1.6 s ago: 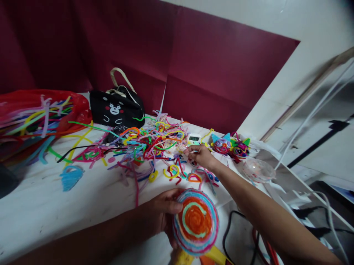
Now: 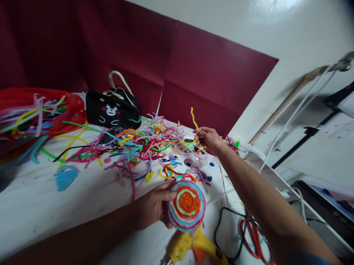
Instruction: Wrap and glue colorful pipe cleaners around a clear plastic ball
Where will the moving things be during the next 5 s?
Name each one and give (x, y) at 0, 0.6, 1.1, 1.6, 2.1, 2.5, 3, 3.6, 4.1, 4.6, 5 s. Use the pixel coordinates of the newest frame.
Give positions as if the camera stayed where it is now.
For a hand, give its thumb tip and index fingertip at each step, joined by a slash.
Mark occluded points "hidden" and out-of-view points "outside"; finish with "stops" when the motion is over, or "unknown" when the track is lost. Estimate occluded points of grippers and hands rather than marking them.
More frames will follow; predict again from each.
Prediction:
ball wrapped in colorful pipe cleaners: (186, 206) (187, 203) (186, 202) (184, 208) (183, 222) (182, 224) (182, 219) (181, 202) (181, 191) (181, 198) (181, 198)
yellow pipe cleaner: (196, 127) (203, 136) (215, 142) (201, 155) (188, 161) (178, 156) (205, 139) (204, 163) (234, 172) (235, 174) (230, 174)
left hand: (176, 195)/(186, 186) (179, 192)/(185, 184) (176, 183)/(184, 186) (175, 182)/(176, 169) (177, 190)/(183, 181) (179, 192)/(188, 187) (177, 187)/(186, 183) unknown
right hand: (193, 129)/(192, 128) (202, 134)/(198, 136) (212, 139)/(211, 142) (198, 151)/(191, 150) (181, 151)/(176, 153) (173, 141)/(168, 142) (205, 133)/(203, 133) (202, 160)/(202, 163) (231, 165)/(231, 167) (233, 167)/(232, 168) (227, 171)/(225, 174)

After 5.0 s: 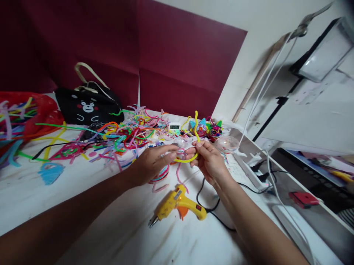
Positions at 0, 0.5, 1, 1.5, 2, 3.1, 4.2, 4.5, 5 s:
ball wrapped in colorful pipe cleaners: (160, 172) (160, 172) (160, 172) (160, 172) (160, 172) (154, 165) (173, 147) (172, 147) (170, 155)
yellow pipe cleaner: (198, 144) (196, 145) (197, 144) (181, 127) (181, 158) (186, 186) (202, 166) (202, 167) (201, 171)
left hand: (173, 155)/(176, 155) (172, 161)/(166, 170) (164, 153)/(162, 156) (178, 156)/(176, 160) (166, 156)/(166, 159) (152, 179)/(154, 150) (172, 154)/(170, 136) (173, 157)/(169, 140) (173, 164)/(172, 146)
right hand: (194, 142)/(195, 145) (196, 143)/(199, 145) (211, 133)/(211, 140) (185, 164)/(182, 145) (185, 164)/(180, 158) (171, 166)/(173, 172) (191, 146)/(192, 150) (191, 147)/(192, 151) (187, 150)/(189, 156)

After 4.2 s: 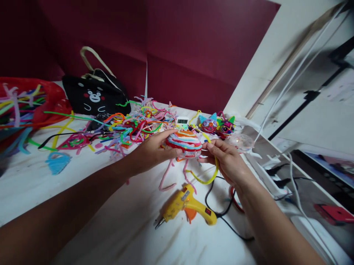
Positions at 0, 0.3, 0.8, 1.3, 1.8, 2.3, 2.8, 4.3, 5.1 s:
ball wrapped in colorful pipe cleaners: (184, 144) (183, 144) (181, 152) (174, 156) (174, 159) (169, 154) (165, 149) (167, 151) (169, 153)
yellow pipe cleaner: (217, 168) (216, 168) (215, 174) (226, 181) (217, 184) (250, 196) stops
yellow hot glue gun: (185, 201) (185, 201) (185, 201) (185, 201) (185, 201) (185, 201) (185, 202) (226, 163) (227, 178)
left hand: (182, 152)/(180, 130) (184, 155)/(179, 135) (184, 163)/(182, 142) (174, 167)/(174, 148) (175, 170)/(176, 151) (172, 161)/(169, 144) (168, 155)/(166, 142) (170, 159)/(167, 142) (173, 164)/(169, 144)
right hand: (206, 144)/(205, 148) (205, 145)/(204, 149) (201, 148)/(201, 154) (211, 146)/(208, 152) (203, 160)/(202, 164) (203, 168)/(196, 163) (202, 215)/(204, 216) (229, 178)/(224, 173) (212, 187)/(221, 179)

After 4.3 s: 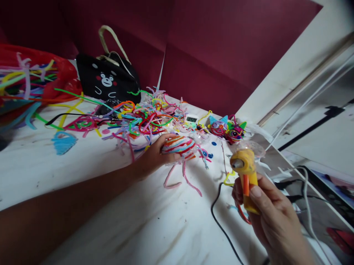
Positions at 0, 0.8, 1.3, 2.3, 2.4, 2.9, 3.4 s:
ball wrapped in colorful pipe cleaners: (179, 146) (181, 149) (182, 151) stops
yellow hot glue gun: (246, 169) (243, 185) (236, 187) (233, 190) (233, 191) stops
left hand: (182, 156)/(178, 138) (184, 162)/(180, 140) (184, 165)/(180, 141) (186, 168)/(182, 142) stops
right hand: (249, 186)/(240, 180) (224, 192)/(235, 186) (221, 194)/(227, 186) (219, 200)/(224, 191) (219, 200)/(226, 189) (222, 201)/(226, 190) (223, 201)/(231, 190)

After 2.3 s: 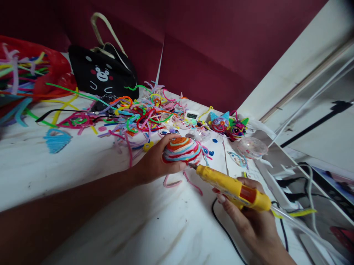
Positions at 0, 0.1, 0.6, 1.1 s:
right hand: (221, 200)/(226, 190) (221, 200)/(228, 189) (223, 201)/(228, 190) (225, 200)/(233, 189)

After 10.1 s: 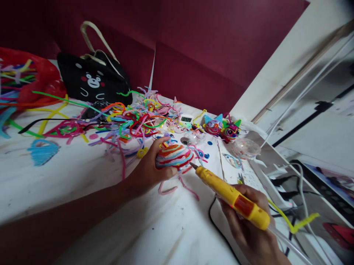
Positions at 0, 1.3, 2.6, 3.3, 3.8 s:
ball wrapped in colorful pipe cleaners: (174, 156) (175, 157) (174, 156) (167, 144) (165, 141)
yellow hot glue gun: (234, 198) (228, 207) (233, 199) (229, 182) (193, 210)
left hand: (176, 170)/(171, 141) (177, 170)/(172, 142) (177, 170)/(171, 141) (171, 155)/(162, 130) (170, 151)/(160, 128)
right hand: (224, 204)/(231, 193) (221, 210)/(221, 199) (222, 206)/(224, 196) (221, 196)/(218, 192) (198, 224)/(198, 207)

